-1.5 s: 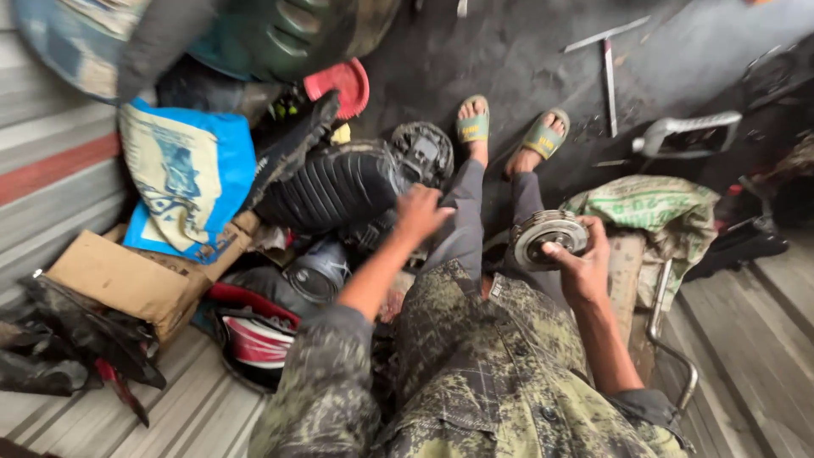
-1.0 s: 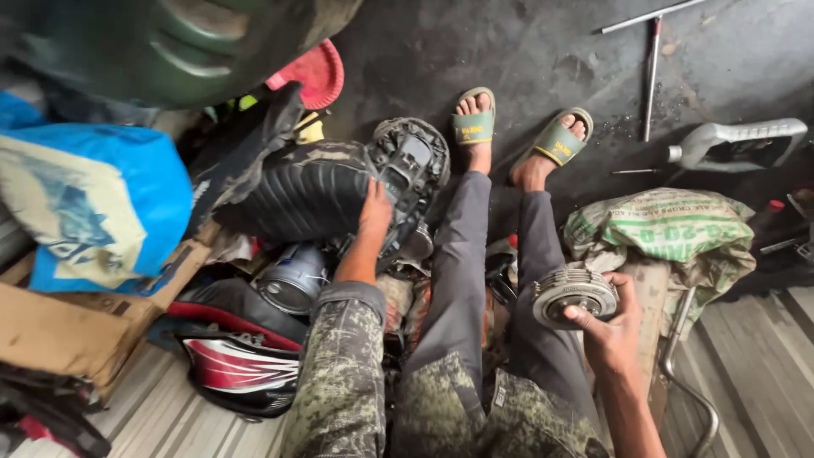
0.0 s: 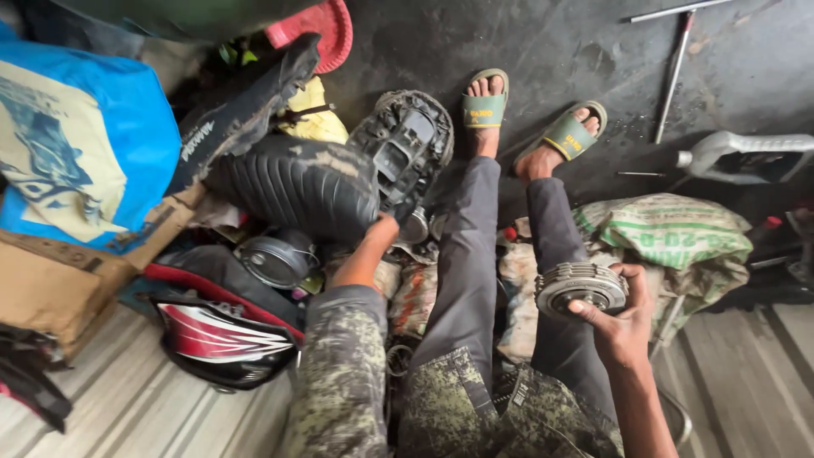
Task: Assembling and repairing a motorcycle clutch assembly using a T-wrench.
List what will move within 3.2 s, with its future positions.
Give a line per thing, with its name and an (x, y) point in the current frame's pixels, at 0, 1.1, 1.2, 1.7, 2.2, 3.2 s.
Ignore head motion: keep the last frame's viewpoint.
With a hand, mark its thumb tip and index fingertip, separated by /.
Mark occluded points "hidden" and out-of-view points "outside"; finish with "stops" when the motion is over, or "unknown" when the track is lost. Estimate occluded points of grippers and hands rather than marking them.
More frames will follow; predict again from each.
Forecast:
round metal clutch assembly: (581, 291) (596, 283) (595, 278) (629, 272) (637, 216) (608, 213)
black ribbed motorcycle seat: (295, 188) (282, 234) (295, 215) (310, 243) (316, 270) (386, 216)
left hand: (384, 241)/(382, 236) (347, 313)/(344, 302) (377, 318)/(377, 307) (382, 258)/(385, 243) (353, 283)/(358, 280) (412, 237)/(408, 211)
right hand: (571, 304)/(607, 275) (585, 294)/(624, 268) (582, 291)/(623, 272) (613, 284)/(657, 252) (633, 221)/(667, 203) (598, 222)/(637, 205)

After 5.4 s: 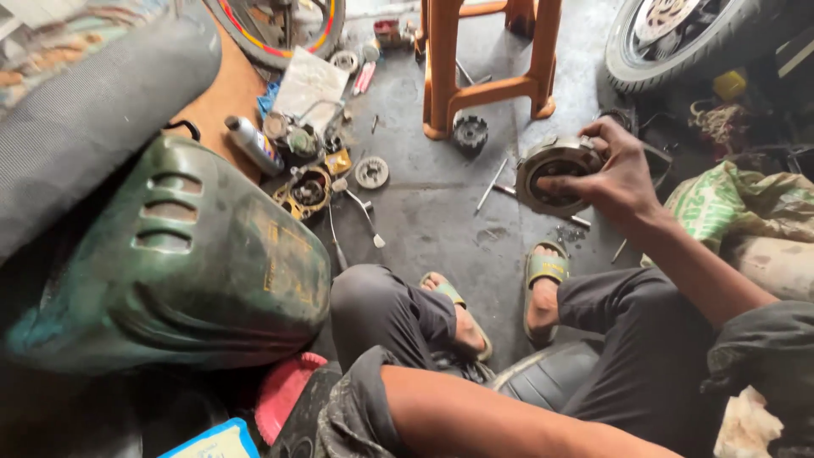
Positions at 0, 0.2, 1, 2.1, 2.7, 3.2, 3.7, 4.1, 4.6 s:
round metal clutch assembly: (561, 177) (561, 182) (551, 195) (443, 252) (442, 251) (439, 254) (450, 256) (449, 257) (461, 271)
right hand: (545, 188)/(569, 147) (549, 193)/(572, 152) (538, 206)/(557, 159) (469, 249)/(460, 227) (462, 264)/(458, 244) (461, 272)/(457, 255) (471, 284)/(468, 265) (483, 285)/(471, 267) (668, 322)/(673, 313)

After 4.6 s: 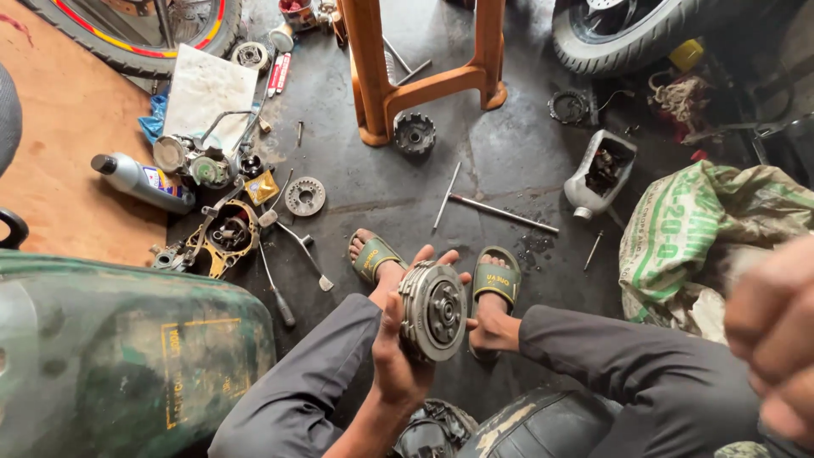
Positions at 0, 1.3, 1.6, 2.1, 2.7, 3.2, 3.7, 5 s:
round metal clutch assembly: (434, 310) (415, 249) (422, 253) (425, 244) stops
left hand: (390, 298)/(428, 250) (407, 228)/(414, 200) (412, 224)/(419, 200) (402, 213)/(421, 194) (407, 219)/(427, 188) (408, 218)/(427, 189) (414, 221)/(433, 188) (407, 223)/(426, 192)
right hand: (745, 394)/(751, 382) (443, 250)/(446, 247) (451, 252)/(447, 249) (446, 237)/(438, 228) (447, 245)/(445, 232) (446, 244)/(445, 232) (448, 243)/(449, 232) (444, 248)/(444, 235)

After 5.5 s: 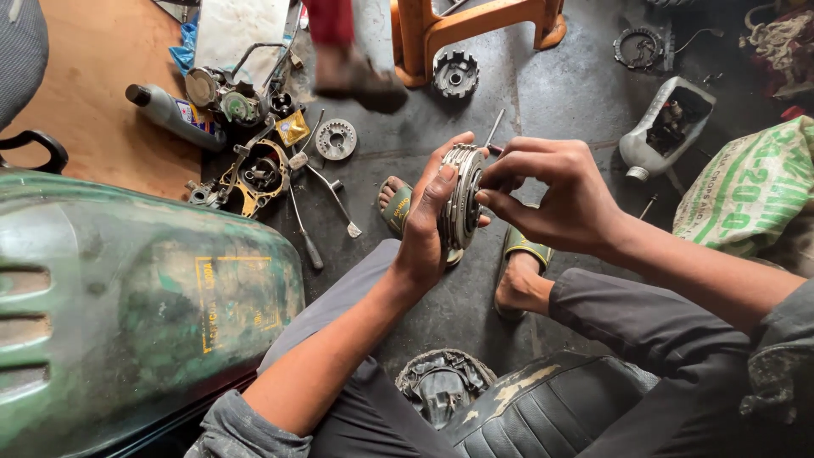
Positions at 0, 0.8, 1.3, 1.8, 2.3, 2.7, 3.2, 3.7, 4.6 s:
round metal clutch assembly: (464, 196) (461, 199) (456, 198) (454, 204) (457, 208) (459, 211) (458, 210) (463, 211) (463, 217)
left hand: (442, 168)/(466, 135) (439, 172)/(464, 140) (430, 172)/(454, 140) (427, 171)/(452, 145) (432, 173)/(458, 153) (436, 177)/(461, 163) (440, 173)/(460, 157) (444, 176)/(465, 158) (443, 177)/(473, 169)
right hand: (483, 198)/(485, 184) (480, 205)/(482, 189) (488, 206)/(485, 195) (470, 223)/(466, 206) (482, 234)/(473, 216) (489, 231)/(474, 219) (478, 223)/(469, 209) (477, 236)/(470, 217) (491, 249)/(469, 229)

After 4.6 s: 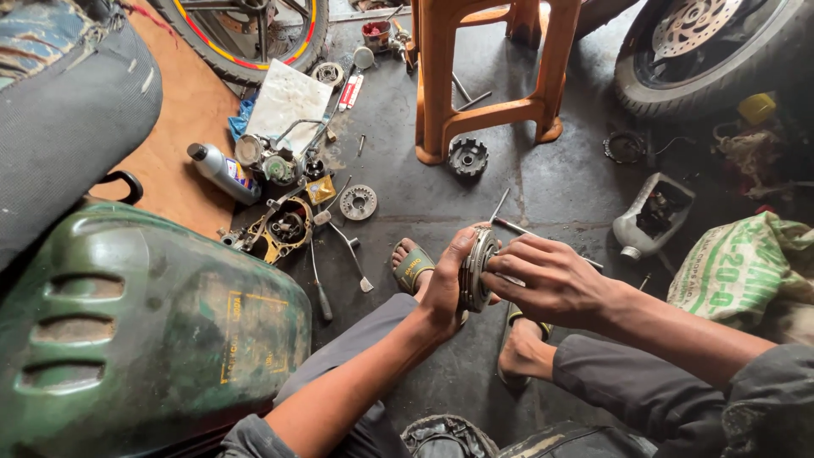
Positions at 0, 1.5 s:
round metal clutch assembly: (478, 270) (448, 224)
long metal T-wrench: (518, 229) (549, 229)
left hand: (463, 233)/(488, 229) (419, 193)/(443, 185)
right hand: (504, 299)/(485, 279) (528, 223)/(526, 212)

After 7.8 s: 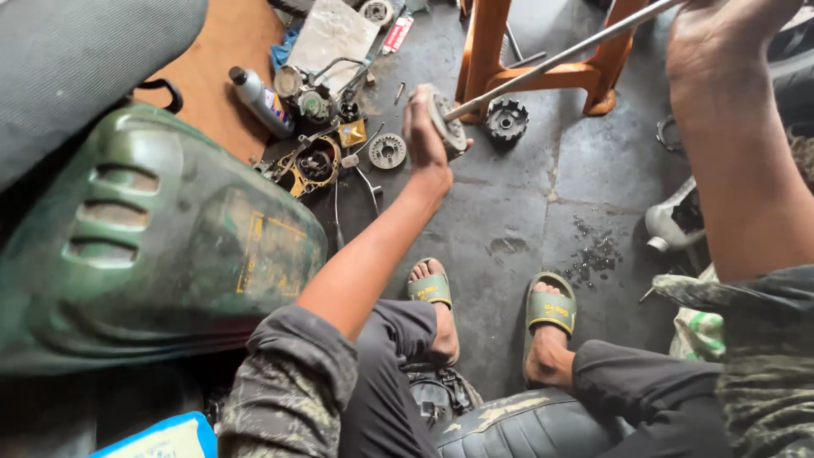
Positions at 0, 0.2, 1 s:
round metal clutch assembly: (441, 121) (440, 123) (417, 145)
long metal T-wrench: hidden (585, 43) (552, 99)
left hand: (419, 91)/(428, 84) (409, 98)/(427, 93) (388, 122)/(409, 107)

